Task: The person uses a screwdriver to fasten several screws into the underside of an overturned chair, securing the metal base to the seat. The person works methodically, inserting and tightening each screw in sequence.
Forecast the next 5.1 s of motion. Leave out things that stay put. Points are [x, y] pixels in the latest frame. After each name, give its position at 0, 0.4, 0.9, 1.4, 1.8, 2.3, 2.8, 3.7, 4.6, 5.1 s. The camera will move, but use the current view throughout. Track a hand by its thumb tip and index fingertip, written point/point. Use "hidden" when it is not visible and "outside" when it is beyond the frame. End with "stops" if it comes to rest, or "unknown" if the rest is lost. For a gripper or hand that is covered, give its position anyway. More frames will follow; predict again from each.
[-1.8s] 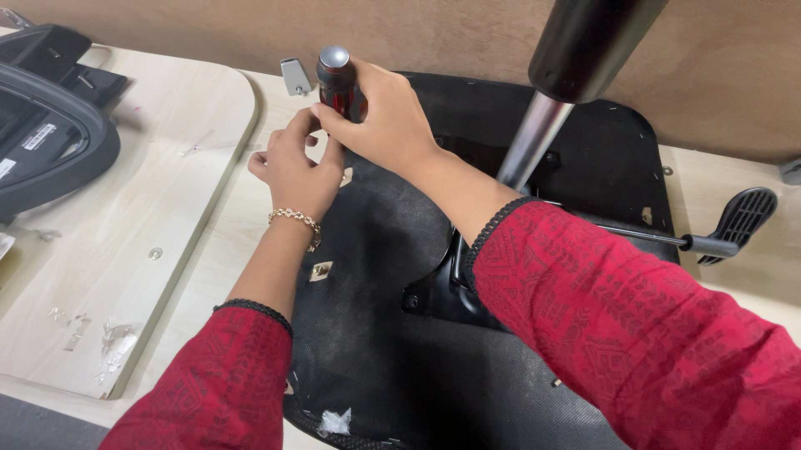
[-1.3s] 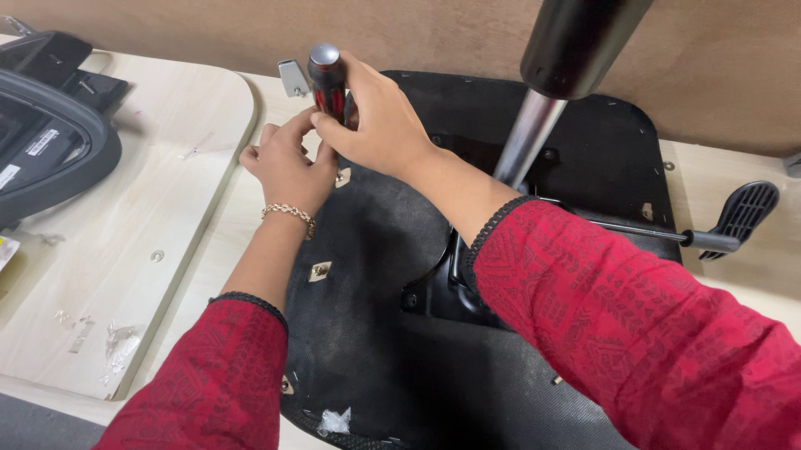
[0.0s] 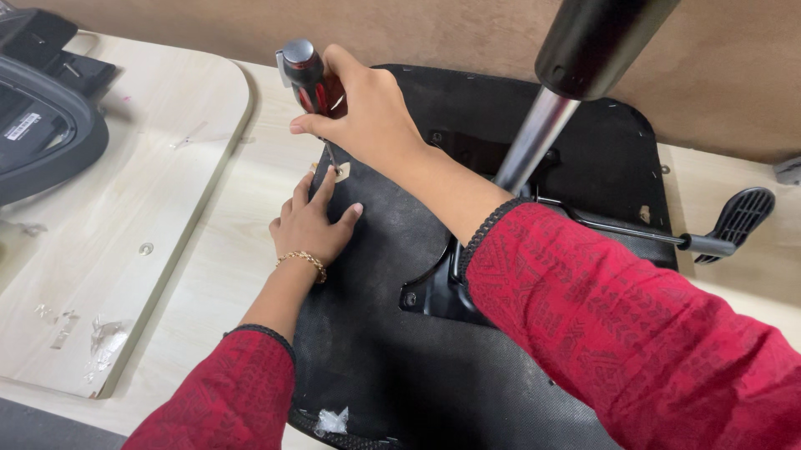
red and black screwdriver: [318, 106] [333, 107] [424, 204] outside [770, 429] [687, 421] [671, 419] outside outside outside
metal screw: hidden hidden hidden [613, 441] [613, 441] [599, 426] [575, 436] [622, 446] outside [753, 362]
left hand: [360, 210]/[330, 168] [355, 210]/[327, 167] [326, 223]/[301, 197] [427, 367]/[430, 349] outside/[617, 427] outside/[598, 423] [556, 441]/[566, 435] [594, 436]/[614, 426] outside/[764, 442] [741, 361]/[735, 351]
right hand: [288, 129]/[322, 88] [299, 118]/[330, 95] [384, 212]/[438, 184] outside outside [758, 436]/[715, 429] [732, 433]/[697, 428] outside outside outside

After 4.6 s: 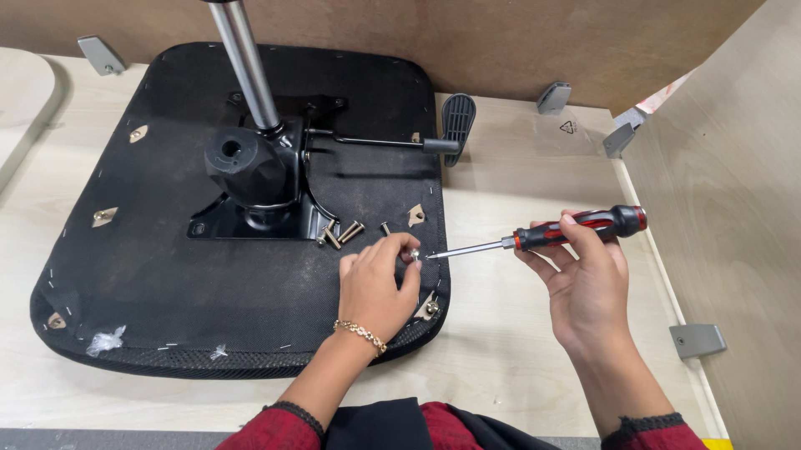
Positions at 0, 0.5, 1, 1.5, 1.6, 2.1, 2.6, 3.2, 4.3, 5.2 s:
red and black screwdriver: [536, 238] [540, 224] [539, 195] [518, 192] [516, 193] [510, 191] [502, 188] [492, 164] [469, 148] [474, 158]
metal screw: [412, 254] [418, 203] [425, 211] [422, 210] [422, 210] [423, 212] [422, 213] stops
left hand: [416, 264]/[414, 250] [421, 209]/[418, 203] [418, 217]/[427, 212] [420, 219]/[414, 188] [421, 217]/[416, 200] [422, 218]/[423, 211] [422, 219]/[424, 210] [419, 220]/[424, 209] [417, 218]/[426, 197] [422, 216]/[417, 210]
right hand: [571, 221]/[567, 217] [569, 210]/[569, 204] [566, 185]/[567, 179] [534, 187]/[546, 172] [532, 188]/[542, 174] [516, 188]/[532, 170] [508, 183]/[525, 166] [486, 166]/[498, 128] [461, 147]/[471, 109] [479, 128]/[502, 82]

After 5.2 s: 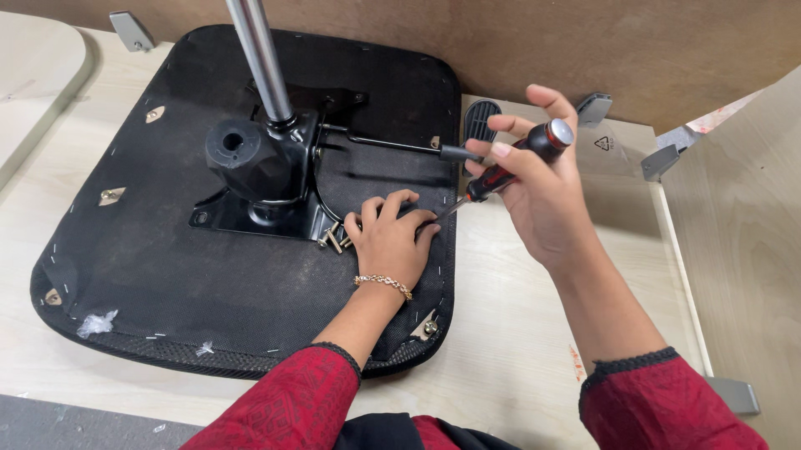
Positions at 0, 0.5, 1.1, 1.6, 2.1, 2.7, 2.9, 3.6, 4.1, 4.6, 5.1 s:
red and black screwdriver: [493, 179] [485, 160] [475, 169] [481, 177] [466, 174] [473, 170] [475, 174] [476, 177] [467, 173] [464, 163] [464, 165]
left hand: [434, 230]/[430, 223] [435, 234]/[425, 224] [461, 219]/[435, 164] [487, 195]/[472, 165] [480, 188]/[470, 172] [483, 195]/[470, 171] [482, 193]/[464, 181] [479, 191]/[464, 184] [471, 196]/[456, 181] [463, 197]/[452, 175] [478, 196]/[445, 161]
right hand: [501, 147]/[534, 98] [488, 155]/[496, 114] [439, 150]/[486, 141] [488, 164]/[496, 107] [470, 181]/[464, 136] [466, 167]/[480, 119] [447, 163]/[492, 144] [443, 174]/[464, 136] [433, 158]/[469, 129] [433, 156]/[489, 114] [442, 155]/[485, 110]

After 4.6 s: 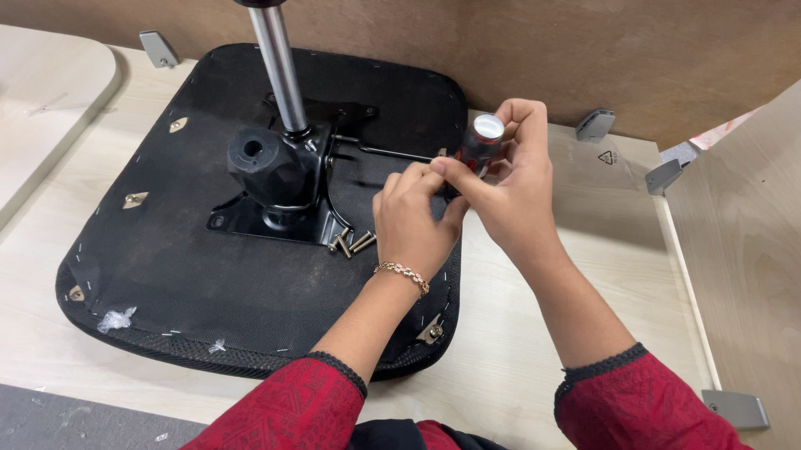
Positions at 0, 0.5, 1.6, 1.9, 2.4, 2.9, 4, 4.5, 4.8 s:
red and black screwdriver: [467, 166] [467, 169] [463, 168] [466, 169] [467, 166] [476, 182] [477, 176] [484, 173] [480, 169]
left hand: [467, 200]/[456, 179] [481, 199]/[449, 166] [466, 198]/[453, 171] [467, 197]/[462, 167] [470, 196]/[459, 166] [478, 204]/[465, 181] [478, 205]/[456, 201] [484, 205]/[470, 175] [479, 198]/[466, 177]
right hand: [437, 159]/[489, 120] [446, 158]/[486, 116] [445, 163]/[471, 112] [439, 159]/[468, 122] [446, 159]/[495, 113] [445, 165]/[490, 152] [445, 165]/[488, 155] [463, 162]/[497, 145] [458, 154]/[496, 128]

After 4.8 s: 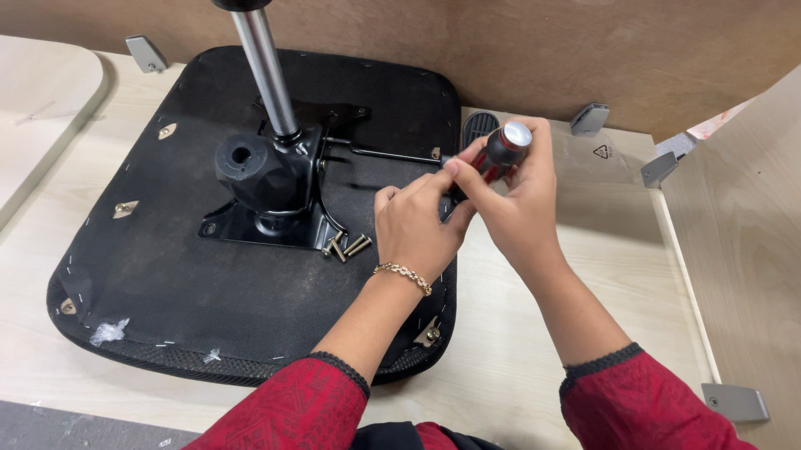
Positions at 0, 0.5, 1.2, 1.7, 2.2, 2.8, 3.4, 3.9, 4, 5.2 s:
red and black screwdriver: [477, 174] [470, 168] [460, 177] [481, 172] [475, 171] [491, 175] [520, 197] [538, 197] [549, 187] [552, 108]
metal screw: [354, 243] [354, 243] [354, 243] [354, 243] [354, 243] [361, 253] [364, 243] [368, 230] [379, 215] hidden
left hand: [476, 202]/[463, 181] [472, 191]/[456, 182] [461, 206]/[449, 210] [432, 217]/[416, 194] [325, 250]/[338, 231] [347, 257]/[352, 252] [345, 249]/[352, 233] [360, 237]/[360, 232] [370, 221]/[371, 217] [443, 159]/[448, 144]
right hand: [454, 159]/[492, 133] [441, 150]/[501, 111] [428, 172]/[484, 94] [461, 151]/[517, 109] [466, 164]/[495, 112] [489, 145]/[524, 119] [539, 167]/[565, 161] [586, 160]/[595, 163] [602, 150]/[605, 159] [576, 93]/[613, 89]

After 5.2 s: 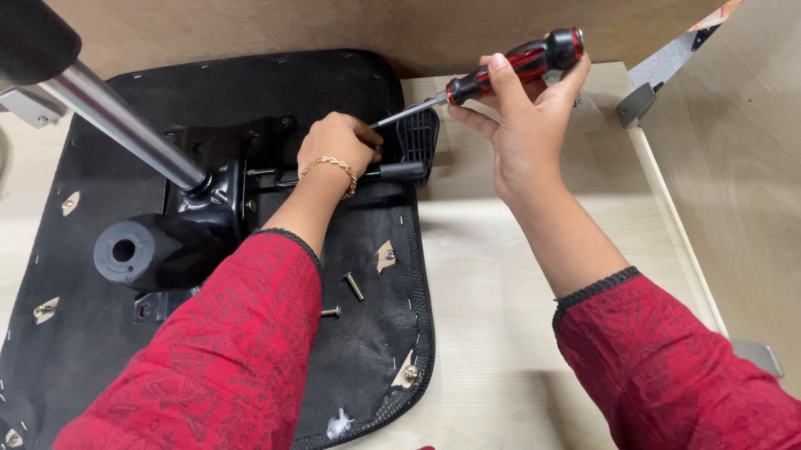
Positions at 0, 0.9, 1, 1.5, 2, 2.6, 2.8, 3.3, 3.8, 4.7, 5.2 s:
red and black screwdriver: [476, 85] [405, 79] [398, 84] [397, 81] [385, 78] [360, 84] [362, 72] [361, 71] [362, 76] [349, 71] [351, 70]
left hand: [377, 159]/[379, 140] [377, 165]/[374, 146] [375, 166]/[376, 146] [375, 167]/[376, 147] [374, 167]/[374, 146] [378, 161]/[369, 144] [372, 160]/[370, 145] [379, 157]/[368, 141] [385, 144]/[372, 131] [358, 114]/[354, 111] [358, 114]/[350, 116]
right hand: [498, 63]/[544, 43] [396, 80]/outside [386, 86]/[416, 9] [383, 70]/[404, 26] [370, 83]/[393, 29] [339, 102]/[355, 59] [342, 92]/[351, 46] [339, 103]/[356, 87] [333, 103]/[358, 83] [333, 100]/[341, 69] [343, 104]/[345, 73]

